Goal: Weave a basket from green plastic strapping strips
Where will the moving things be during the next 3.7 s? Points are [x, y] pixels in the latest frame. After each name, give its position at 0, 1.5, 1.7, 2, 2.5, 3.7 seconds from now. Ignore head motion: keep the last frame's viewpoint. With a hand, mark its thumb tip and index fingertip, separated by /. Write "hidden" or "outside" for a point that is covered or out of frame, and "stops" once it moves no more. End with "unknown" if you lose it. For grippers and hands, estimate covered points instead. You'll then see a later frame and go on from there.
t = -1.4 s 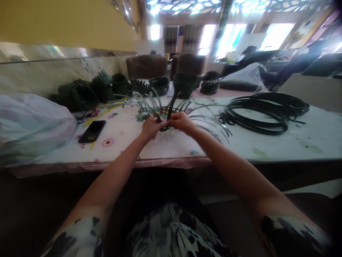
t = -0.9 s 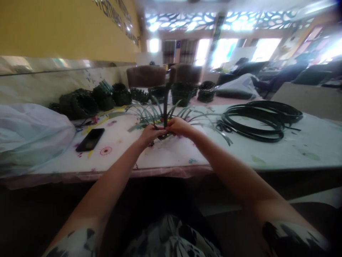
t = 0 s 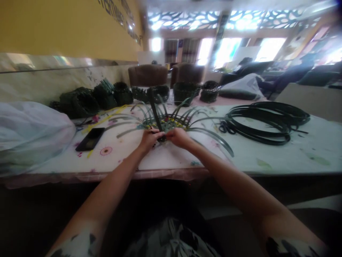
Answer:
long green weaving strip: hidden [204, 121] [204, 120] [203, 119] [205, 119] [214, 118]
left hand: [165, 133]/[161, 138] [161, 142]/[162, 142] [154, 145]/[158, 135] [152, 148]/[157, 145] [163, 141]/[164, 141] [166, 140]/[166, 141]

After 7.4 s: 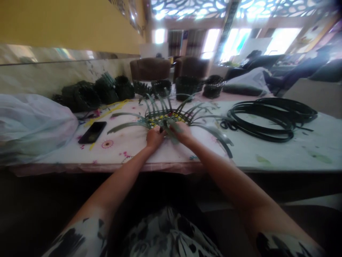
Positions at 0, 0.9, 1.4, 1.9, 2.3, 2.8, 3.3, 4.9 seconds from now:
long green weaving strip: [209, 117] [200, 114] [194, 111] [206, 119] [206, 119] [207, 118] [206, 120] hidden
left hand: [165, 130]/[166, 133] [164, 132]/[166, 132] [166, 130]/[165, 132] [165, 130]/[165, 132] [165, 131]/[165, 132] [164, 130]/[164, 133] [165, 130]/[163, 133] [157, 136]/[162, 130]

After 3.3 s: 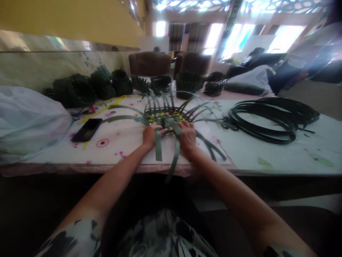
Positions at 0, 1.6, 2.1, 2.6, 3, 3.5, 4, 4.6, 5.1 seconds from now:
long green weaving strip: [207, 120] hidden hidden hidden [201, 122] [221, 167] [193, 117] [204, 119] [203, 119]
left hand: [164, 129]/[162, 132] [155, 135]/[161, 130] [159, 130]/[160, 132] stops
right hand: [176, 130]/[174, 131] [174, 123]/[174, 124] unknown

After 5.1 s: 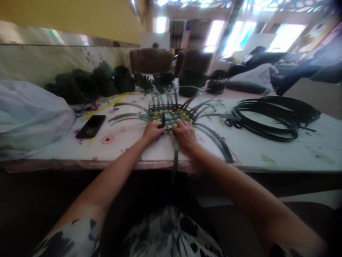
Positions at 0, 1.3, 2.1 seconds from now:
left hand: [166, 128]/[166, 130] [169, 132]/[172, 126] [171, 124]/[170, 128]
right hand: [174, 129]/[174, 131] [173, 127]/[172, 128] [185, 144]/[178, 143]

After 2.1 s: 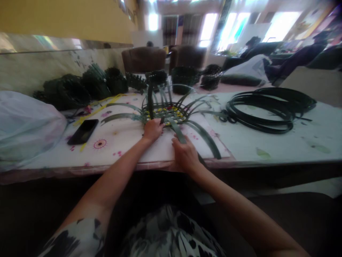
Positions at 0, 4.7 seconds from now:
long green weaving strip: [203, 112] [213, 101]
right hand: [176, 144]/[170, 143] [243, 90]/[239, 101]

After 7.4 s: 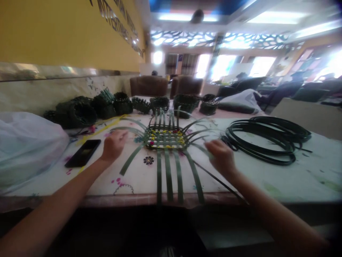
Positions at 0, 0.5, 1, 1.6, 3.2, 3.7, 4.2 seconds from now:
left hand: [128, 135]/[131, 131] [148, 135]/[147, 130] [148, 135]/[147, 127] [148, 132]/[146, 130] [145, 136]/[144, 138] unknown
right hand: [206, 147]/[201, 146] [192, 139]/[189, 139] unknown

